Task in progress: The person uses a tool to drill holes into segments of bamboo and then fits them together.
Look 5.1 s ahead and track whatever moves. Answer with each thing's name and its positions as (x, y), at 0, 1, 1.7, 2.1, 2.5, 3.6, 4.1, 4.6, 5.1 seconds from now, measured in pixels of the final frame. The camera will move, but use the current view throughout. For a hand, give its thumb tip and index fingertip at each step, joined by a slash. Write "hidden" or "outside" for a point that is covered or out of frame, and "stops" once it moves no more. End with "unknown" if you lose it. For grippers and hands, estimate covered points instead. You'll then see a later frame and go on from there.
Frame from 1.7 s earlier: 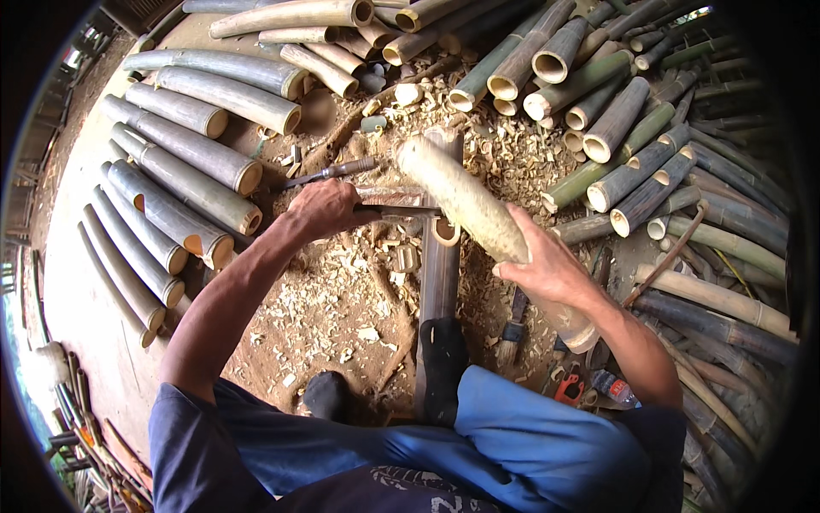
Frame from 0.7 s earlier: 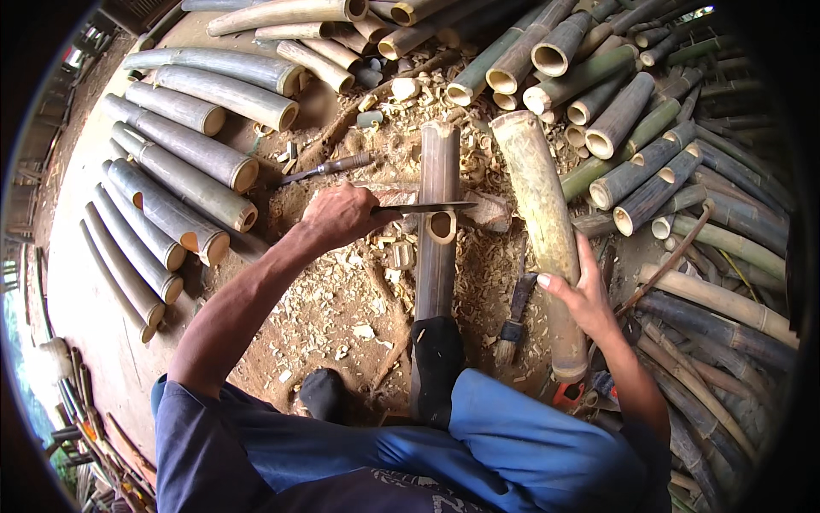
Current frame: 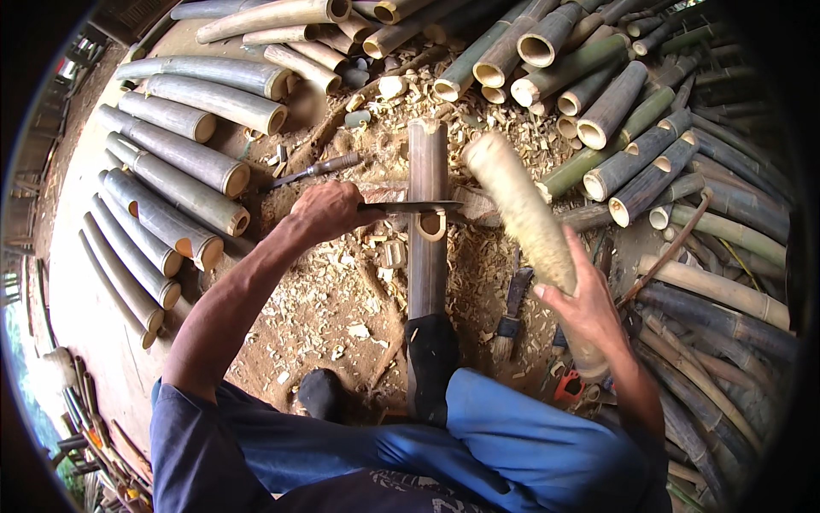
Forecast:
pale bamboo mallet: (543, 249) (545, 249) (477, 262) (473, 274) (458, 312) (484, 273) (549, 139) (492, 243) (489, 227)
long machete with wrapped handle: (374, 208) (375, 258) (357, 241) (355, 238) (335, 189) (371, 239) (372, 190) (356, 202) (358, 202)
left hand: (385, 220)/(354, 224) (371, 262)/(356, 247) (330, 238)/(327, 237) (333, 235)/(329, 233) (350, 216)/(349, 225) (346, 238)/(342, 235) (374, 207)/(363, 206) (363, 212)/(333, 210) (362, 213)/(331, 209)
right hand: (541, 289)/(571, 226) (539, 285)/(538, 250) (499, 278)/(474, 238) (495, 274)/(469, 237) (478, 324)/(456, 287) (507, 270)/(481, 237) (546, 191)/(560, 139) (494, 278)/(511, 224) (477, 257)/(490, 197)

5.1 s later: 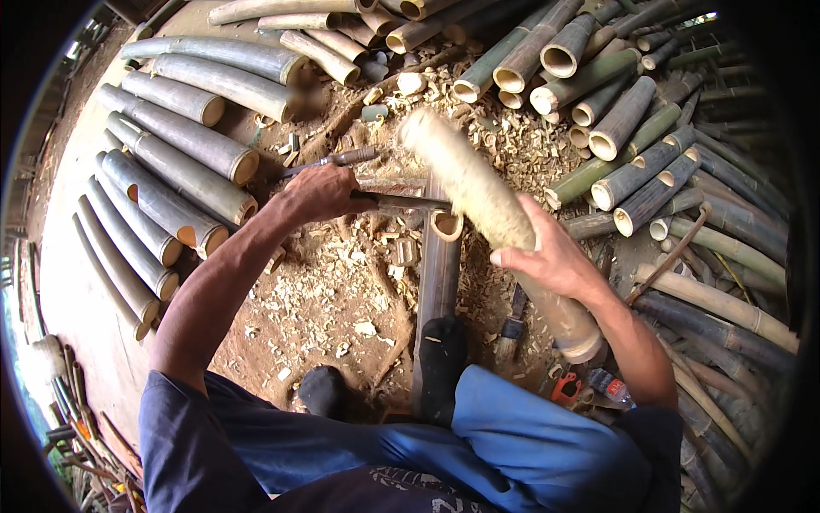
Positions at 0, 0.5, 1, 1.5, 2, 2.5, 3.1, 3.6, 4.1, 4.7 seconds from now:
pale bamboo mallet: (506, 231) (499, 202) (536, 223) (554, 259) (547, 278) (520, 269) (515, 303) (553, 231) (532, 249) (549, 263)
long machete with wrapped handle: (369, 198) (371, 202) (392, 221) (398, 208) (396, 206) (352, 232) (369, 210) (380, 208) (368, 204) (351, 121)
left hand: (373, 209)/(341, 204) (374, 212)/(350, 210) (396, 233)/(372, 232) (404, 220)/(367, 217) (398, 218)/(369, 217) (332, 233)/(328, 230) (367, 213)/(350, 219) (390, 226)/(377, 224) (370, 213)/(338, 211) (340, 136)/(328, 115)
right hand: (495, 259)/(507, 201) (486, 230)/(505, 183) (524, 260)/(538, 208) (532, 299)/(557, 250) (526, 307)/(549, 266) (499, 304)/(500, 249) (499, 336)/(475, 286) (539, 260)/(544, 209) (507, 292)/(522, 246) (525, 314)/(560, 280)

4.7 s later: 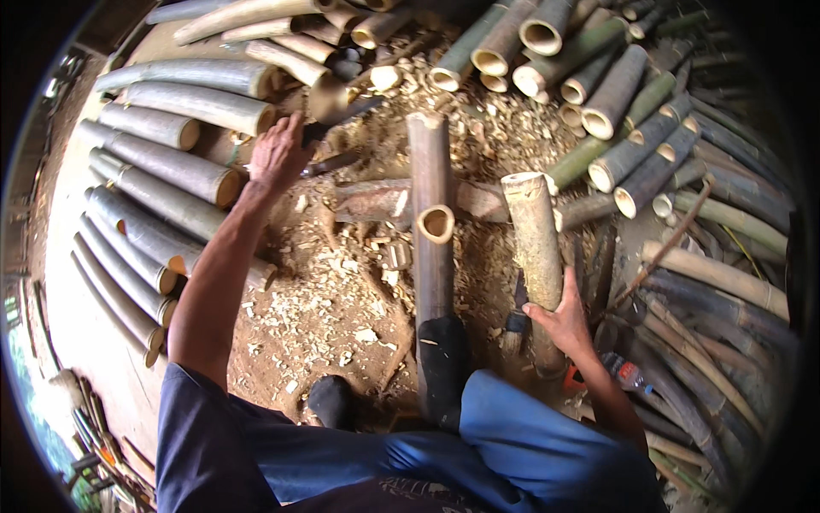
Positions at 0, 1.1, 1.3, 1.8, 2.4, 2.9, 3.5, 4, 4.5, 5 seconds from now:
pale bamboo mallet: (541, 269) (550, 328) (542, 319) stops
dark bamboo segment with round hole: (433, 256) (433, 256) (433, 256) (433, 256) (433, 256) (433, 256) (435, 240) (431, 249) (434, 257) (434, 257)
left hand: (316, 142)/(301, 122) (337, 180)/(324, 181) (365, 202)/(343, 208) (374, 214)/(354, 213) (216, 173)/(229, 167) (301, 174)/(296, 159) (464, 280)/(424, 254) (447, 274)/(437, 256) (368, 203)/(357, 183) (379, 213)/(365, 171)
right hand: (525, 307)/(559, 268) (518, 339)/(543, 330) (518, 341)/(541, 329) (586, 367)/(586, 353) (676, 477)/(654, 484) outside/(599, 500) (546, 508)/(562, 507) (659, 433)/(648, 423) (508, 308)/(525, 301) (501, 320)/(521, 302)

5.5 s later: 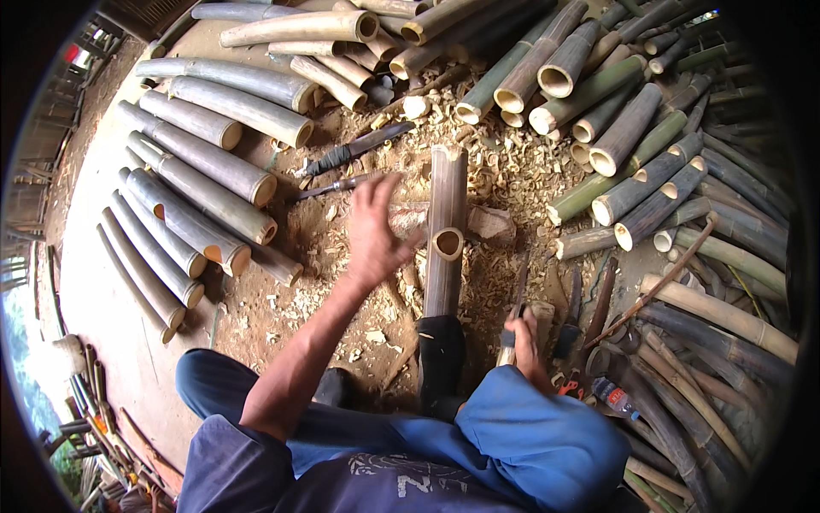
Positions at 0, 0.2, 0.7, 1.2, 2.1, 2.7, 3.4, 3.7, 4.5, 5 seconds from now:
curved carving knife with black grip: (512, 321) (510, 246) (504, 265) (479, 202) (483, 255) (420, 319) (454, 305) (421, 270) (411, 269) (454, 301)
left hand: (412, 231)/(405, 179) (528, 332)/(571, 279) (494, 297)/(527, 269) (500, 226)/(457, 173) (514, 272)/(498, 203) (399, 360)/(390, 321) (449, 351)/(420, 330) (370, 284)/(370, 272) (359, 293)/(361, 278) (464, 349)/(437, 332)
right hand: (503, 321)/(505, 313) (502, 289)/(486, 276) (482, 249)/(473, 244) (478, 217)/(481, 214) (488, 269)/(476, 252) (452, 277)/(432, 291) (445, 274)/(442, 288) (432, 269)/(412, 273) (432, 269)/(411, 272) (448, 274)/(443, 286)

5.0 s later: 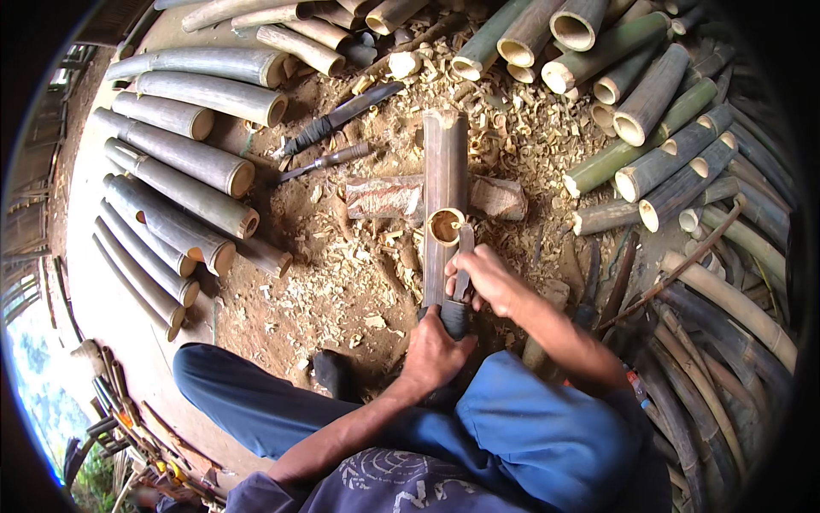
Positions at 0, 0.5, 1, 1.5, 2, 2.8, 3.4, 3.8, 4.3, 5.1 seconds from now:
curved carving knife with black grip: (456, 298) (389, 271) (385, 269) (387, 280) (400, 245) (447, 302) (492, 194) (517, 242) (484, 184) (477, 280)
left hand: (468, 342)/(441, 321) (374, 303)/(353, 294) (363, 301)/(350, 287) (369, 311)/(356, 293) (370, 253)/(366, 251) (436, 362)/(439, 335) (499, 211)/(490, 144) (524, 277)/(562, 238) (493, 200)/(450, 129) (484, 322)/(522, 287)
right hand: (452, 260)/(447, 272) (427, 234)/(409, 239) (414, 242)/(400, 244) (409, 245)/(396, 251) (427, 231)/(414, 232) (437, 305)/(422, 302) (492, 183)/(497, 180) (529, 223)/(532, 224) (470, 178)/(476, 174) (473, 306)/(470, 296)

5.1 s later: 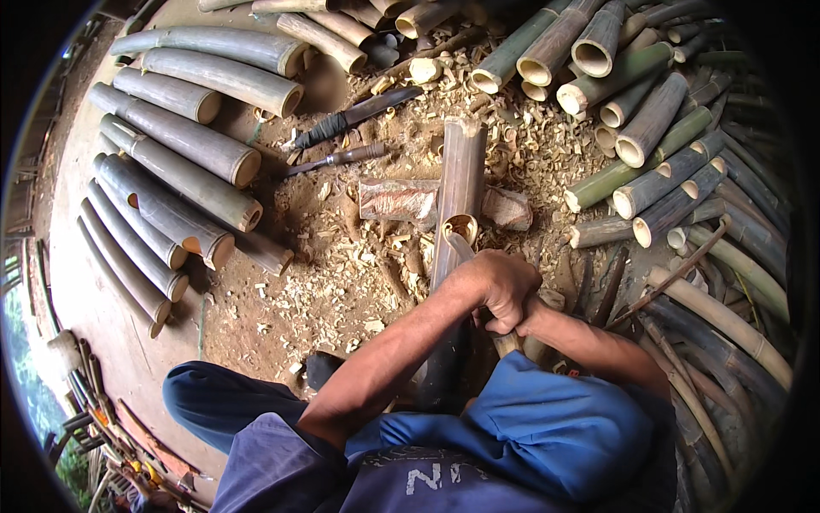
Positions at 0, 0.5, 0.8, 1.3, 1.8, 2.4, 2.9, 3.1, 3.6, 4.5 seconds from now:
curved carving knife with black grip: (482, 285) (479, 281) (479, 288) (413, 299) (399, 290) (406, 274) (464, 299) (443, 305) (420, 232) (455, 229)
left hand: (491, 325)/(525, 292) (497, 313)/(513, 285) (480, 318)/(519, 286) (368, 320)/(368, 296) (379, 330)/(371, 312) (365, 295)/(362, 278) (471, 343)/(444, 330) (445, 349)/(422, 324) (385, 226)/(382, 233) (414, 216)/(410, 223)
right hand: (477, 310)/(472, 300) (472, 285)/(469, 276) (466, 274)/(461, 272) (440, 271)/(420, 279) (428, 258)/(415, 271) (435, 257)/(415, 261) (460, 260)/(453, 283) (442, 270)/(437, 290) (446, 226)/(437, 222) (450, 218)/(439, 216)

